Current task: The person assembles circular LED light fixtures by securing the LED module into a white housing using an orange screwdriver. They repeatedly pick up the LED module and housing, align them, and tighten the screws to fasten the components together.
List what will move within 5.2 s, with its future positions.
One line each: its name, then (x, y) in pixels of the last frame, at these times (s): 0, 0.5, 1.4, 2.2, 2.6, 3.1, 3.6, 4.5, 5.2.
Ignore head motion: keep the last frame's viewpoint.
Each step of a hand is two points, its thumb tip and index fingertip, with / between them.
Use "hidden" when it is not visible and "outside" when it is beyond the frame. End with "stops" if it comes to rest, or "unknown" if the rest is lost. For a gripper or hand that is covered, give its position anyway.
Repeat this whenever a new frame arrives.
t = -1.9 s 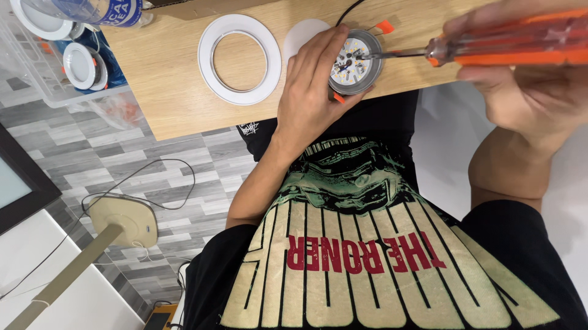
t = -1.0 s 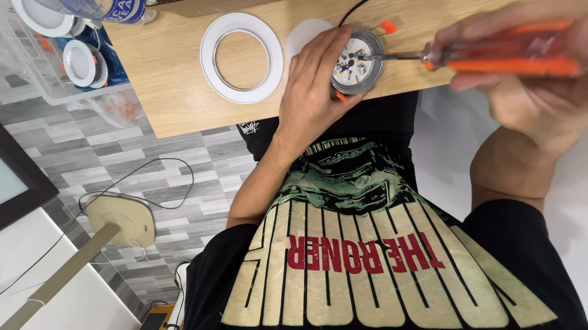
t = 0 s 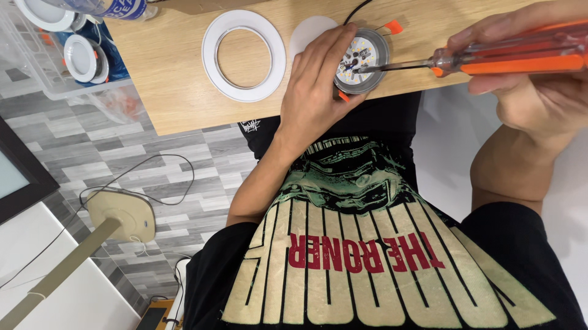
orange-handled screwdriver: (487, 58) (478, 78) (457, 89) (486, 60) (484, 60) (475, 66) (461, 56) (460, 60) (421, 204)
grey LED module with orange clips: (359, 61) (360, 61) (360, 61) (360, 62) (361, 62) (361, 62) (360, 60) (366, 58) (370, 118)
left hand: (370, 86)/(354, 36) (375, 84)/(355, 34) (374, 87)/(357, 37) (372, 87)/(356, 38) (368, 90)/(356, 37) (372, 89)/(355, 37) (374, 86)/(355, 35) (378, 89)/(362, 34) (374, 147)/(375, 105)
right hand: (471, 75)/(479, 42) (490, 96)/(460, 53) (474, 121)/(443, 73) (456, 81)/(480, 40) (444, 78)/(463, 40) (453, 92)/(462, 45) (412, 81)/(453, 35) (423, 73)/(557, 11) (434, 230)/(435, 202)

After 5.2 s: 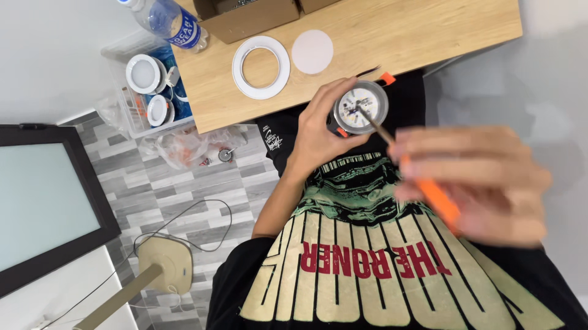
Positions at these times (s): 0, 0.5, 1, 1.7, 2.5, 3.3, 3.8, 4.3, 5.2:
orange-handled screwdriver: (409, 167) (450, 86) (378, 151) (376, 133) (353, 127) (387, 129) (416, 26) (424, 23) (421, 19)
grey LED module with orange clips: (360, 107) (328, 160) (325, 166) (324, 140) (303, 144) (308, 112) outside hidden hidden
left hand: (371, 137)/(359, 92) (344, 187)/(330, 135) (291, 176)/(302, 121) (302, 149)/(283, 113) (298, 161)/(297, 128) (330, 140)/(312, 105) outside unknown
right hand: (431, 196)/(420, 159) (439, 79)/(453, 61) (346, 173)/(355, 143) (348, 147)/(358, 128) (327, 154)/(334, 127) (359, 116)/(375, 107) (339, 78)/(368, 45) (338, 66)/(369, 44) (340, 47)/(368, 30)

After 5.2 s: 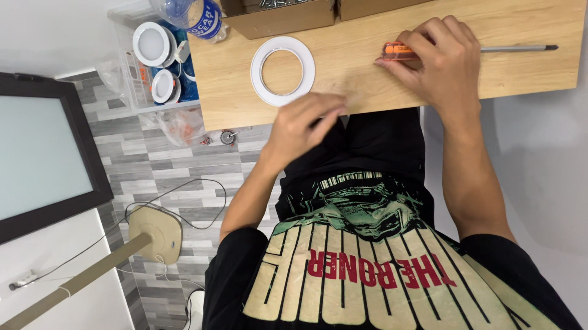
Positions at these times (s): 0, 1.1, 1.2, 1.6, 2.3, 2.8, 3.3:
orange-handled screwdriver: (464, 50) (467, 50) (467, 47) (460, 44) (440, 42) stops
white trim ring: (282, 71) (284, 69) (283, 67) (317, 98) (316, 105) (334, 104) (335, 112)
left hand: (344, 117)/(345, 111) (339, 84)/(330, 67) (331, 110)/(315, 83) (322, 134)/(329, 132) (287, 111)/(283, 96) (309, 124)/(308, 104) (316, 133)/(314, 141)
right hand: (372, 62)/(405, 49) (378, 65)/(404, 48) (378, 63)/(404, 45) (373, 61)/(400, 38) (344, 138)/(357, 83) (361, 100)/(364, 75) (364, 107)/(371, 108)

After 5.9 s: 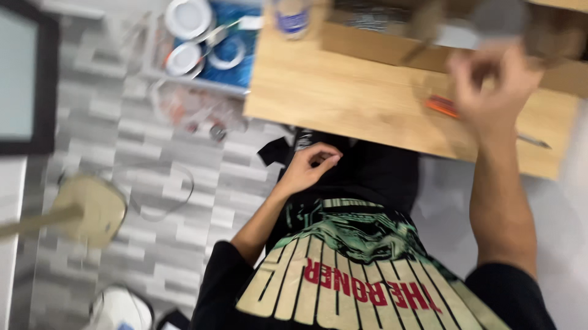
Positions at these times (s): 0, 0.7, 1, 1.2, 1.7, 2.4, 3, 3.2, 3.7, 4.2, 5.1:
orange-handled screwdriver: (455, 111) (455, 111) (455, 111) (455, 111) (455, 111) (455, 111) (455, 111) (455, 111) (455, 111) (455, 111) (474, 136)
frosted diffuser disc: (500, 20) hidden hidden hidden (483, 49) (483, 49) (483, 49) (483, 49) (483, 49) hidden hidden
white lamp cover with diffuser: (183, 59) (183, 59) (190, 60) (187, 60) (185, 53) (314, 123) (394, 148) (401, 148) (363, 121) (346, 103) (377, 105)
grey LED module with orange clips: hidden hidden hidden hidden hidden (332, 131) (411, 151) (419, 149) (403, 133) (414, 122) (412, 135)
left hand: (339, 163)/(341, 162) (214, 76)/(213, 76) (210, 67)/(190, 58) (211, 66)/(176, 41) (205, 64)/(187, 30) (320, 175)/(324, 91) (402, 198)/(412, 122) (401, 194)/(417, 121) (341, 129)/(369, 89) (315, 98)/(319, 76) (416, 160)/(408, 117)
right hand: (467, 54)/(479, 69) (381, 139)/(392, 138) (379, 137)/(389, 137) (376, 132)/(384, 135) (371, 131)/(377, 132) (332, 174)/(356, 135) (404, 169)/(411, 129) (410, 164)/(416, 130) (408, 141)/(403, 115) (447, 116)/(415, 101) (449, 135)/(464, 120)

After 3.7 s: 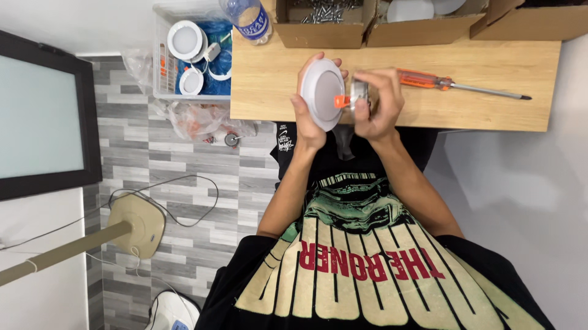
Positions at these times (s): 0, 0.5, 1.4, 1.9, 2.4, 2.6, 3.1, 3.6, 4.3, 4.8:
orange-handled screwdriver: (452, 85) (452, 85) (456, 93) (484, 91) (499, 136) (488, 127) (483, 125) (461, 138) (469, 141) (470, 117)
white lamp cover with diffuser: (322, 94) (315, 81) (334, 74) stops
grey LED module with orange clips: (359, 97) (382, 87) (382, 100) (384, 103) (385, 106) stops
left hand: (294, 103)/(323, 62) (279, 81)/(284, 61) (393, 125)/(372, 83) (394, 124)/(376, 87) (396, 127)/(378, 92) stops
right hand: (361, 104)/(359, 80) (413, 73)/(379, 65) (418, 93)/(430, 74) (467, 80)/(473, 71) (543, 117)/(510, 97) (523, 102)/(517, 76) (497, 100)/(500, 83) (481, 129)/(448, 117) (472, 151)/(451, 123) (481, 94)/(480, 84)

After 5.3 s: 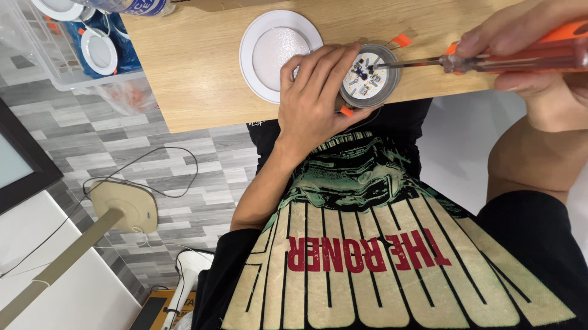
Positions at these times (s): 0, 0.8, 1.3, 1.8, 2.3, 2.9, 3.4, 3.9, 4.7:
orange-handled screwdriver: (478, 62) (471, 61) (471, 70) (481, 78) (476, 70) (459, 93) (449, 99) (479, 121) (450, 114)
grey LED module with orange clips: (369, 76) (371, 75) (369, 74) (371, 74) (370, 74) (372, 74) (372, 74) (371, 73) (366, 109)
left hand: (383, 101)/(358, 52) (384, 99)/(358, 53) (383, 101)/(358, 53) (382, 99)/(359, 52) (384, 101)/(359, 52) (383, 96)/(362, 52) (383, 98)/(363, 51) (379, 94)/(362, 50) (374, 148)/(366, 81)
right hand: (503, 64)/(496, 39) (434, 89)/(456, 38) (448, 93)/(465, 43) (473, 99)/(485, 68) (452, 101)/(470, 47) (491, 113)/(438, 93) (487, 137)/(424, 108) (488, 170)/(467, 123) (394, 128)/(416, 89)

